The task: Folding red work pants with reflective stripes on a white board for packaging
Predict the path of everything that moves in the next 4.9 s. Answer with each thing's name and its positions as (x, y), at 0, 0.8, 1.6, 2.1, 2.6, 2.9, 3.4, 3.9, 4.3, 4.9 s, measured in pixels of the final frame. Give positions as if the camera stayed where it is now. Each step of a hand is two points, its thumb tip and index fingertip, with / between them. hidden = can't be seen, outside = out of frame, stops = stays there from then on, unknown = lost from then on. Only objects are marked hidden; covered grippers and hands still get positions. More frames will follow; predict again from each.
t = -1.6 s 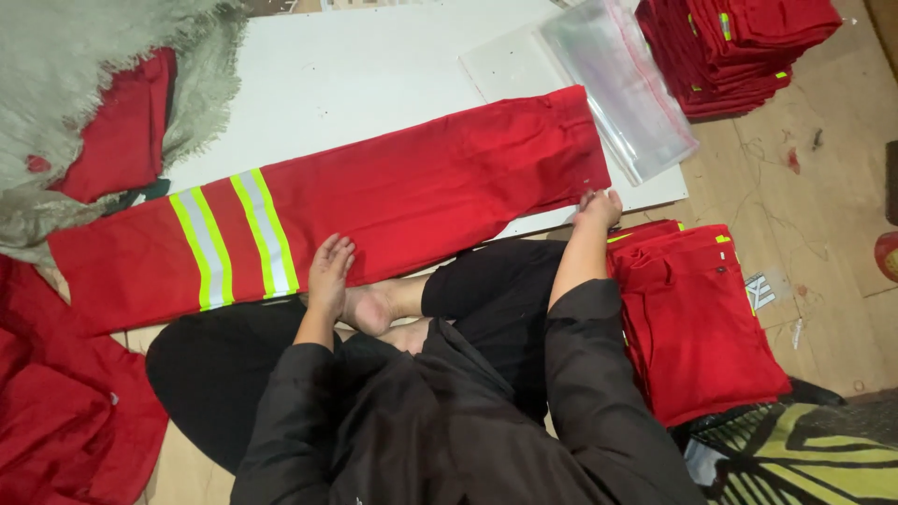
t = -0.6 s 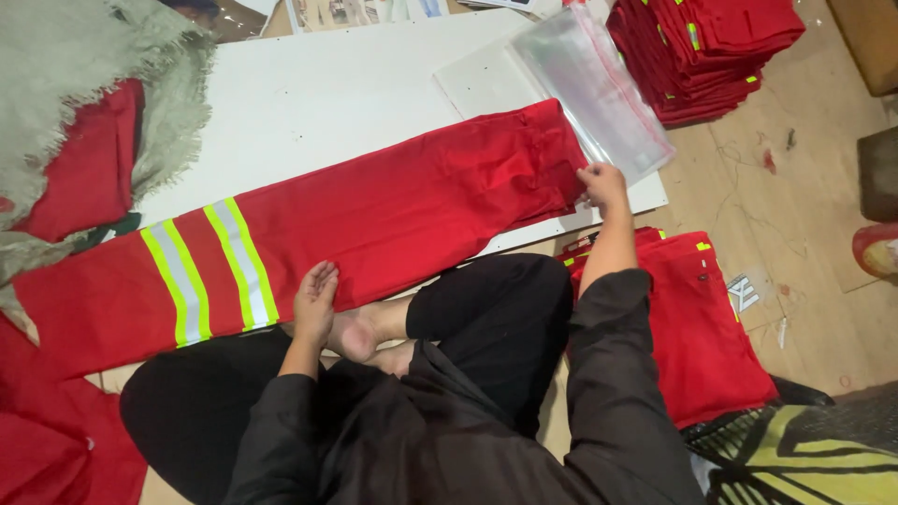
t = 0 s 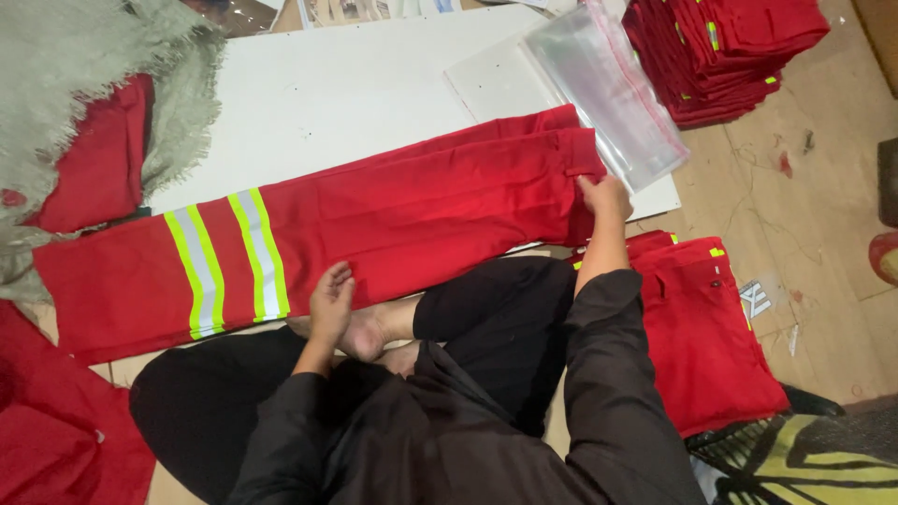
red work pants with reflective stripes: (337, 231) (333, 239) (344, 235) (345, 236) (347, 237) (350, 247) (332, 242) (341, 249) (436, 216) (450, 210)
left hand: (353, 281)/(345, 262) (358, 270)/(322, 242) (193, 266)/(138, 260) (91, 330)/(71, 366) (114, 345)/(102, 366) (131, 338)/(110, 361) (88, 327)/(85, 352) (142, 227)/(115, 226) (327, 259)/(315, 232) (309, 295)/(314, 262)
right hand: (580, 175)/(599, 183) (528, 170)/(529, 140) (483, 178)/(511, 144) (472, 174)/(498, 145) (248, 265)/(245, 224) (276, 246)/(288, 203) (517, 209)/(544, 193) (357, 281)/(364, 226) (329, 294)/(339, 290) (456, 228)/(460, 229)

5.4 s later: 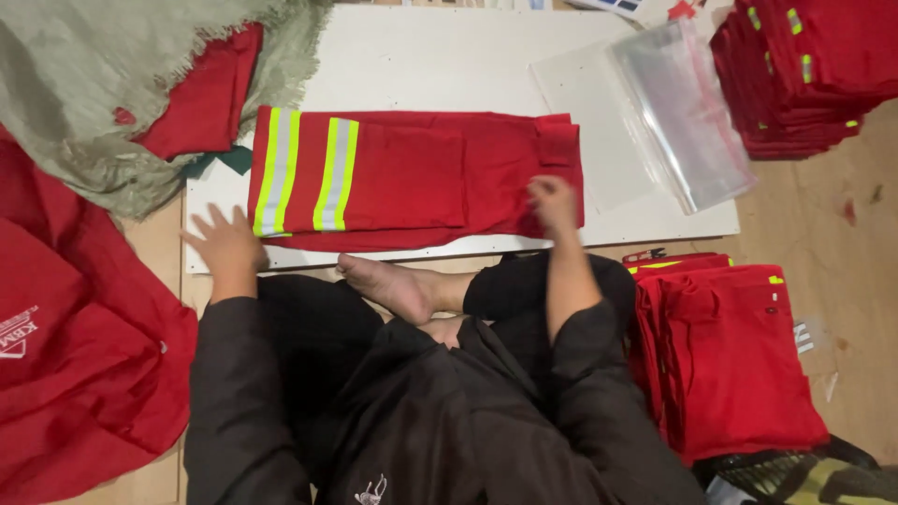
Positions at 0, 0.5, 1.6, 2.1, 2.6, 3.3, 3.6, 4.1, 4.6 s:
red work pants with reflective stripes: (417, 177) (410, 172) (421, 166) (408, 163) (390, 169) (363, 171) (363, 171) (357, 169) (353, 167)
left hand: (253, 232)/(239, 202) (340, 230)/(321, 198) (342, 226)/(320, 198) (350, 221)/(328, 193) (376, 198)/(374, 187) (365, 193)/(361, 188) stops
right hand: (529, 185)/(533, 179) (556, 165)/(563, 169) (579, 169)/(584, 171) (521, 175)/(545, 153) (456, 218)/(459, 190) (381, 300)/(363, 267) (462, 207)/(470, 185) (441, 205)/(437, 186) (403, 253)/(388, 215)

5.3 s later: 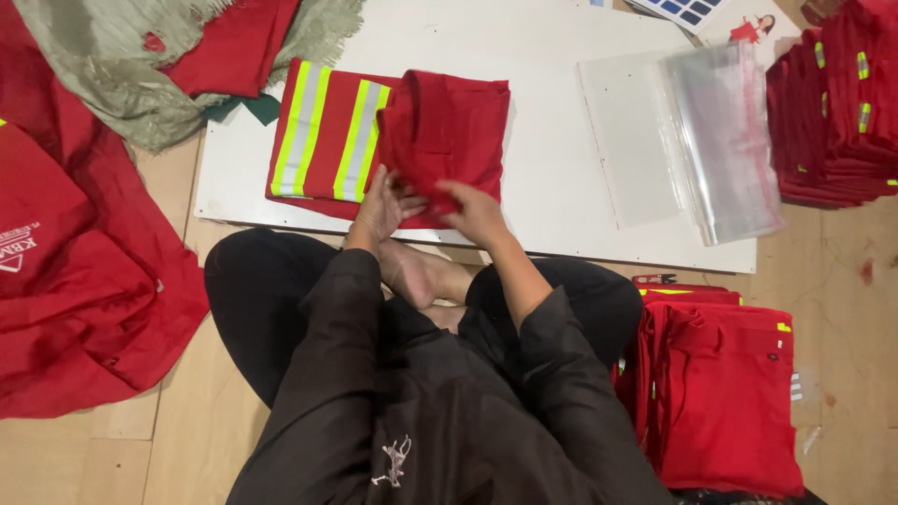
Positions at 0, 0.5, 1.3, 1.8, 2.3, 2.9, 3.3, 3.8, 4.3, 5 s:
red work pants with reflective stripes: (391, 144) (397, 152) (431, 145) (444, 151) (442, 152) (446, 146) (442, 148) (437, 148) (422, 154) (395, 149)
left hand: (381, 162)/(403, 164) (400, 178)/(400, 171) (500, 146)/(498, 136) (521, 150)/(517, 151) (514, 192)/(512, 162) (455, 179)/(435, 164) (437, 167)/(427, 173) (449, 196)/(421, 185) (435, 223)/(432, 228) (394, 197)/(403, 202)
right hand: (446, 212)/(439, 188) (538, 179)/(530, 181) (576, 200)/(560, 196) (592, 202)/(567, 203) (548, 196)/(563, 194) (501, 201)/(510, 207) (512, 195)/(501, 209) (491, 219)/(488, 209) (461, 228)/(459, 226) (430, 193)/(427, 186)

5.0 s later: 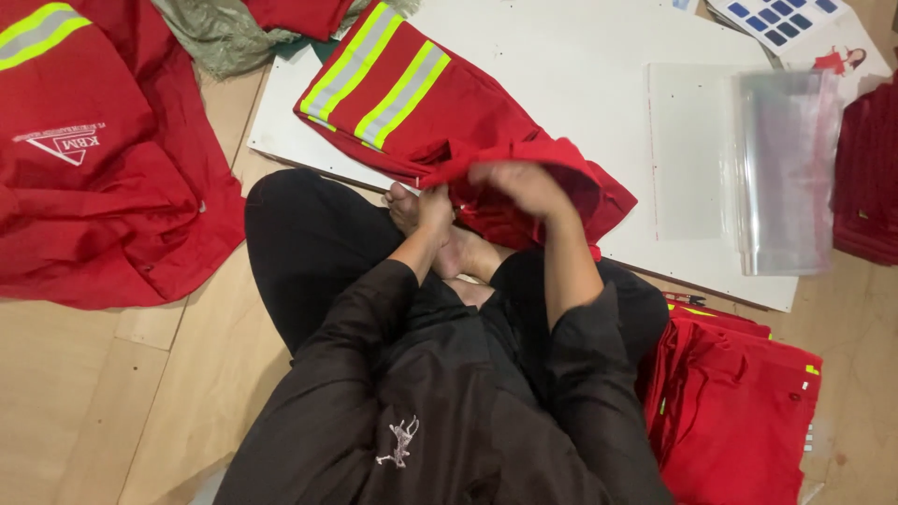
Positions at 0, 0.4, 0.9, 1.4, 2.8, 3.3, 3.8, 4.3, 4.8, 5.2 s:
red work pants with reflective stripes: (456, 133) (454, 140) (458, 143) (463, 150) (495, 155) (539, 165) (473, 115) (477, 142) (469, 154) (471, 154)
left hand: (444, 181)/(452, 188) (437, 160)/(461, 163) (483, 196)/(464, 157) (455, 163)/(451, 149) (394, 138)/(383, 124) (407, 160)/(392, 153) (315, 125)/(303, 118) (381, 150)/(356, 118) (380, 154)/(356, 129) (383, 153)/(356, 128)
right hand: (485, 184)/(481, 176) (486, 160)/(486, 142) (503, 174)/(497, 172) (502, 170)/(496, 166) (652, 215)/(662, 203) (557, 215)/(580, 193) (602, 178)/(599, 172) (655, 215)/(681, 204) (678, 234)/(692, 230) (630, 191)/(632, 194)

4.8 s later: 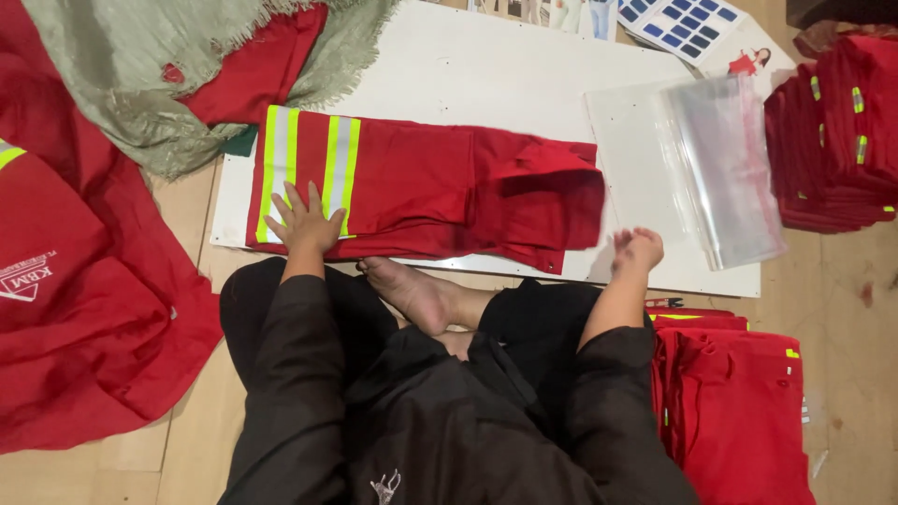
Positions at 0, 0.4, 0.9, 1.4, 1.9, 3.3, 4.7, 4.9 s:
red work pants with reflective stripes: (425, 189) (427, 189) (427, 191) (448, 187) (527, 172) (503, 164) (428, 184) (420, 203)
left hand: (339, 206)/(309, 186) (341, 204)/(309, 184) (343, 204)/(311, 184) (353, 205)/(323, 184) (382, 224)/(370, 188) (453, 191)/(453, 185) (200, 179)/(206, 191) (201, 197)/(191, 216)
right hand: (635, 228)/(647, 221) (583, 198)/(585, 200) (591, 208)/(605, 213) (580, 213)/(594, 208) (567, 230)/(575, 212) (515, 236)/(523, 212) (595, 235)/(596, 234) (665, 246)/(672, 244)

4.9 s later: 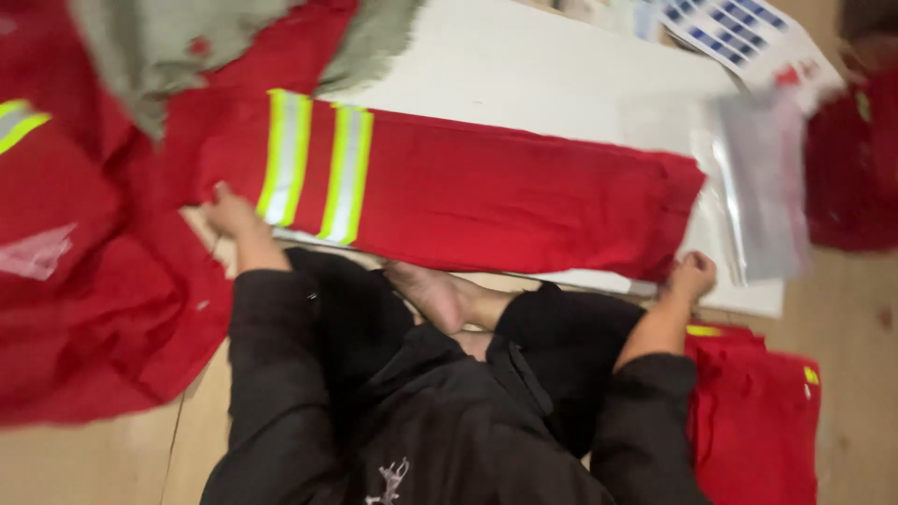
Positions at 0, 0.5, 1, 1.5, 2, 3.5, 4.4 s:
red work pants with reflective stripes: (435, 189) (437, 185) (445, 184) (484, 177) (535, 176) (486, 173) (468, 170)
left hand: (216, 172)/(206, 190) (222, 193)/(211, 190) (224, 194)/(220, 187) (264, 172)/(267, 179) (316, 151)/(311, 147) (266, 139)/(248, 134) (273, 150)/(260, 155)
right hand: (685, 248)/(693, 247) (684, 250)/(686, 252) (673, 235)/(682, 245) (743, 236)/(763, 233) (553, 258)/(564, 225) (544, 263)/(569, 222) (535, 261)/(554, 218)

